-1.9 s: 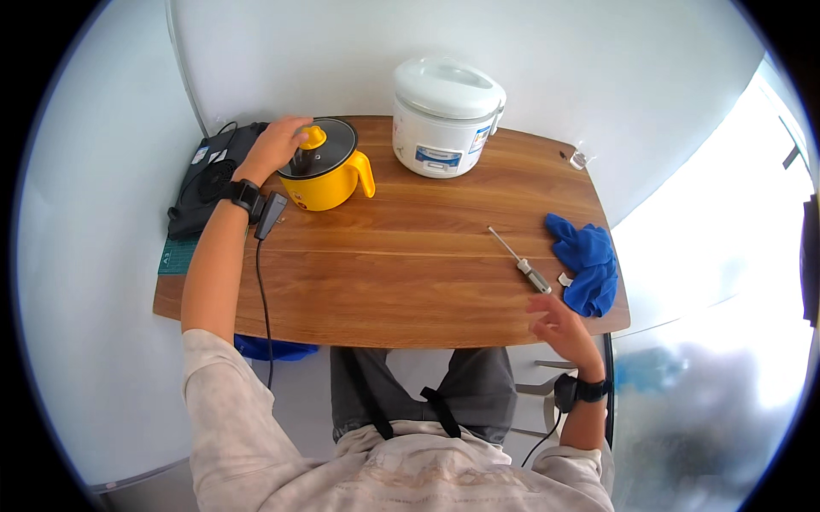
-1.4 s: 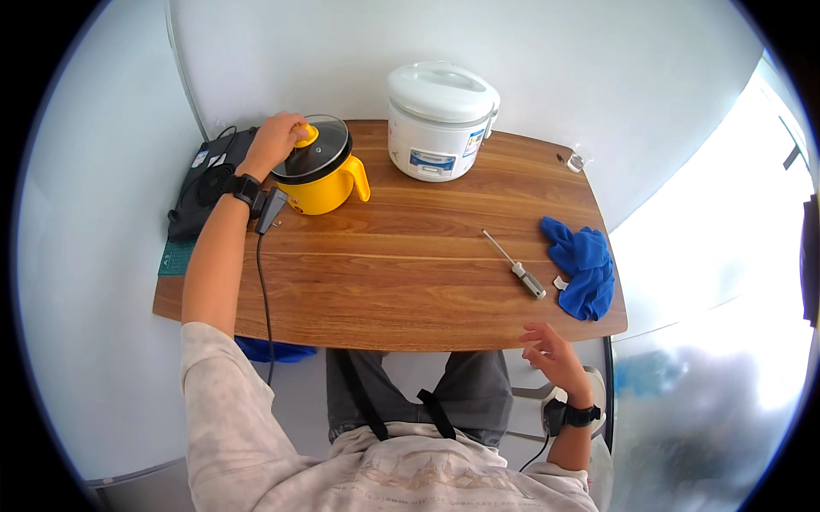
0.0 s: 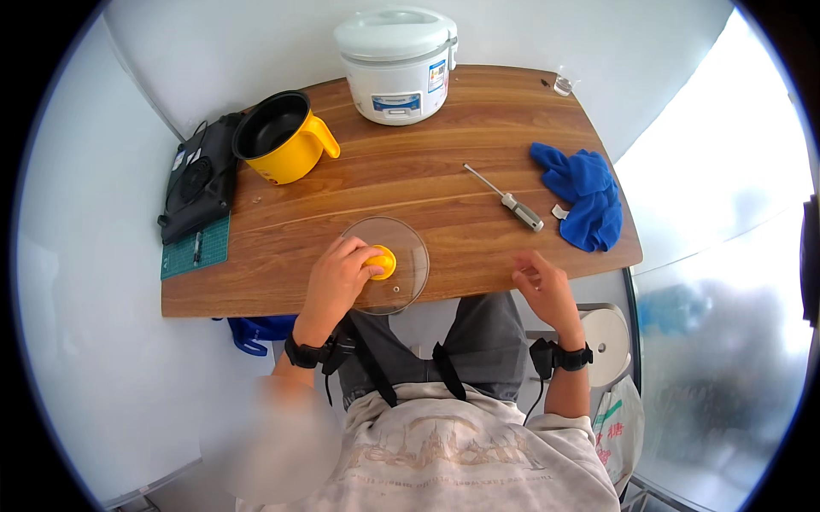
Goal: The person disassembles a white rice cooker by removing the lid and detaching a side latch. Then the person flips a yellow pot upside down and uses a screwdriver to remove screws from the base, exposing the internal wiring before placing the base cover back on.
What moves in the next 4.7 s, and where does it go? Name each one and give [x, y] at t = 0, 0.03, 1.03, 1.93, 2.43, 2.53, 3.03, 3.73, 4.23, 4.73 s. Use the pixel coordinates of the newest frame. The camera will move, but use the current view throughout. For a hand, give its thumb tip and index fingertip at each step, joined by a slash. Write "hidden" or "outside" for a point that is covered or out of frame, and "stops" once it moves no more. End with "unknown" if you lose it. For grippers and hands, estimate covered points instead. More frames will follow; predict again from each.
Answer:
glass lid with yellow knob: [384, 265] [385, 265] [382, 269] [336, 236] [376, 246] [379, 247] [381, 248] stops
gray-handled screwdriver: [509, 201] [509, 201] [509, 201] [505, 226] [458, 277] [455, 279] [449, 278] [448, 278] [429, 259] [429, 239]
left hand: [379, 270]/[376, 254] [379, 270]/[375, 254] [378, 315]/[382, 265] [312, 252]/[318, 225] [359, 255]/[360, 231] [362, 256]/[362, 232] [364, 256]/[366, 234] [366, 257]/[368, 235] stops
right hand: [518, 274]/[519, 257] [518, 274]/[519, 258] [524, 253]/[529, 231] [523, 246]/[523, 236] [481, 288]/[478, 275] [477, 289]/[475, 276] [473, 289]/[470, 278] [470, 290]/[469, 277] [433, 263]/[451, 255] [440, 249]/[438, 232]

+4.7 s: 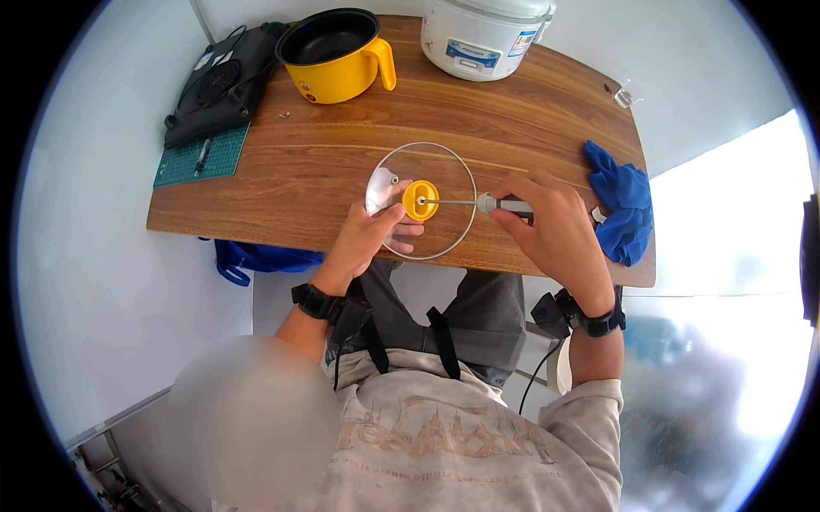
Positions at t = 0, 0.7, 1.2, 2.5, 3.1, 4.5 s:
glass lid with yellow knob: [420, 201] [403, 201] [239, 255] [212, 194] [218, 191] [249, 193]
gray-handled screwdriver: [486, 202] [502, 228] [521, 246] [512, 252] [509, 256] [521, 267]
left hand: [402, 206]/[408, 185] [384, 194]/[392, 172] [245, 206]/[301, 189] [287, 203]/[277, 167] [287, 204]/[280, 169] [307, 59]/[311, 65]
right hand: [497, 216]/[499, 198] [514, 245]/[521, 223] [533, 260]/[538, 245] [525, 264]/[530, 252] [521, 267]/[525, 255] [529, 278]/[534, 266]

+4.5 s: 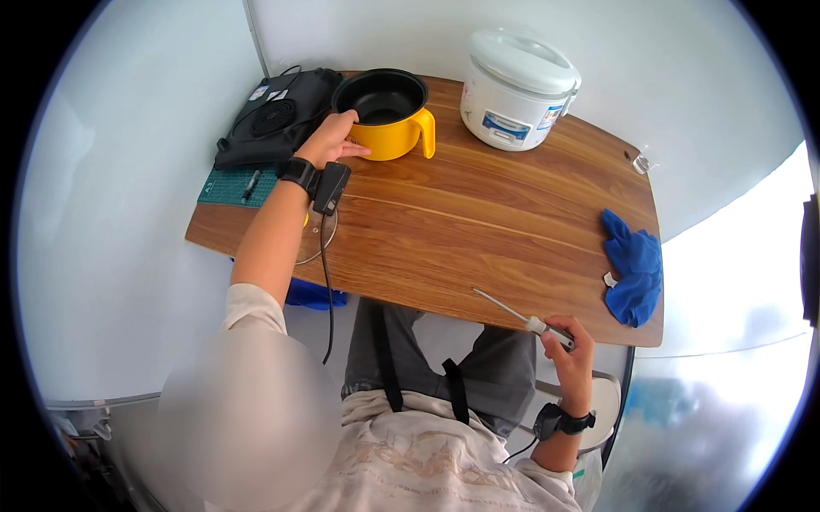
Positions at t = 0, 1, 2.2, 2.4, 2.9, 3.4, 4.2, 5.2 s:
yellow electric pot: [383, 115] [480, 248] [490, 284] [493, 292] [497, 302] [505, 258] [493, 251] [497, 254]
gray-handled screwdriver: [534, 325] [573, 326] [558, 327] [566, 326] [589, 333] [582, 294] [567, 286] [591, 301]
left hand: [359, 113]/[361, 119] [410, 248]/[429, 229] [437, 272]/[435, 229] [430, 278]/[438, 243] [443, 317]/[459, 230] [464, 310]/[464, 216] [441, 282]/[441, 209] outside
right hand: [541, 335]/[547, 325] [554, 326]/[555, 319] [551, 326]/[528, 304] [558, 321]/[538, 301] [562, 327]/[566, 282] [555, 281]/[568, 244] [541, 278]/[551, 242] [566, 288]/[567, 277]

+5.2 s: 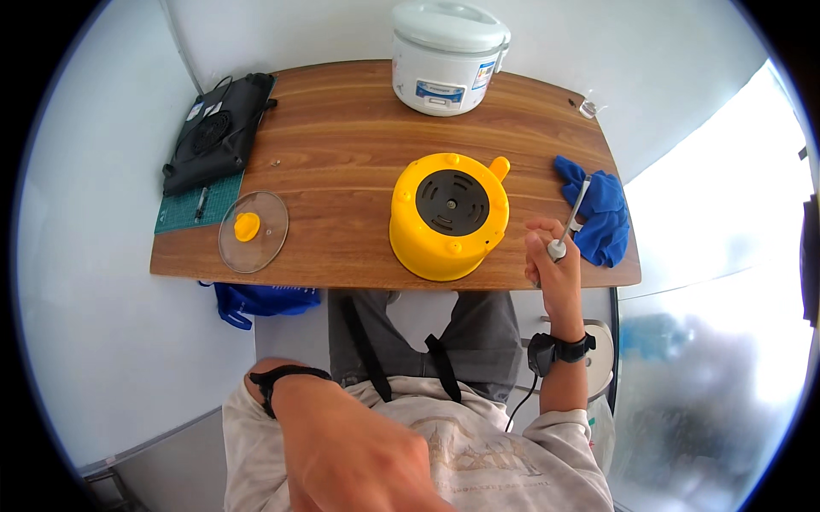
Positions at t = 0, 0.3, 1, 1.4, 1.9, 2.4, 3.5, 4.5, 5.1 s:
gray-handled screwdriver: [557, 247] [552, 241] [513, 180] [504, 172] [490, 149] [477, 153] [481, 151] [481, 157] [485, 158]
left hand: outside outside [441, 191]/[460, 181] [446, 197]/[463, 189] [448, 198]/[462, 190] [456, 196]/[462, 193] [456, 195]/[461, 191] [425, 171]/[425, 150] [424, 172]/[425, 158]
right hand: [528, 238]/[527, 227] [529, 263]/[544, 235] [535, 174]/[549, 140] [516, 162]/[527, 116] [472, 154]/[489, 124] [456, 139]/[481, 116] [472, 128]/[497, 103] [475, 135]/[503, 116] [478, 136]/[514, 115]

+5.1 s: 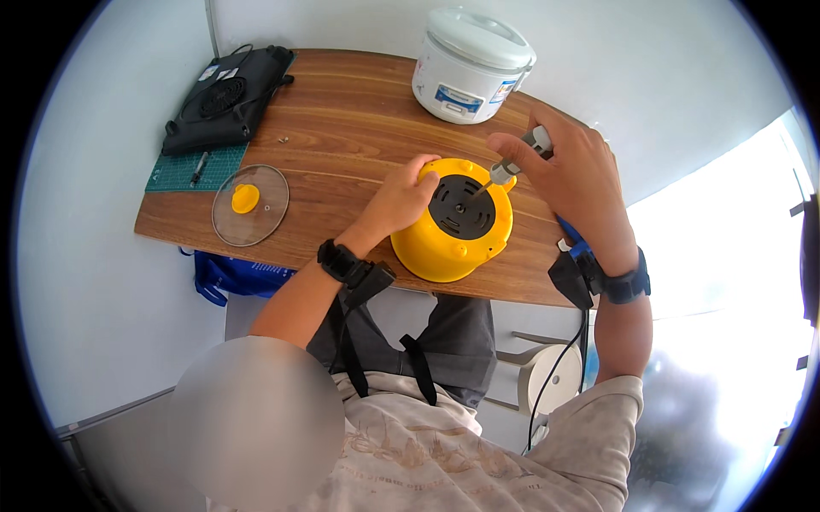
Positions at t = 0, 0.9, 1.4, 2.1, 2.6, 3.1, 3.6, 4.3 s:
right hand: [501, 149]/[536, 136] [498, 155]/[527, 126] [495, 153]/[523, 123] [491, 152]/[518, 117] [501, 144]/[525, 100] [507, 146]/[524, 113] [498, 155]/[532, 119] [520, 139]/[526, 108]

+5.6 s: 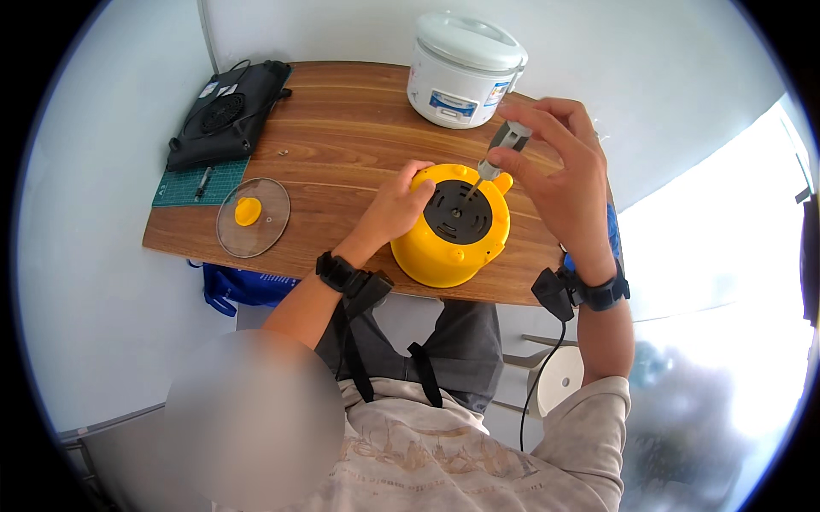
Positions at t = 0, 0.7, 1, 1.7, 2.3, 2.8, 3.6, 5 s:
right hand: [502, 151]/[512, 109] [507, 150]/[518, 114] [515, 148]/[517, 113] [518, 145]/[519, 111] [512, 148]/[520, 109] [505, 159]/[508, 120] stops

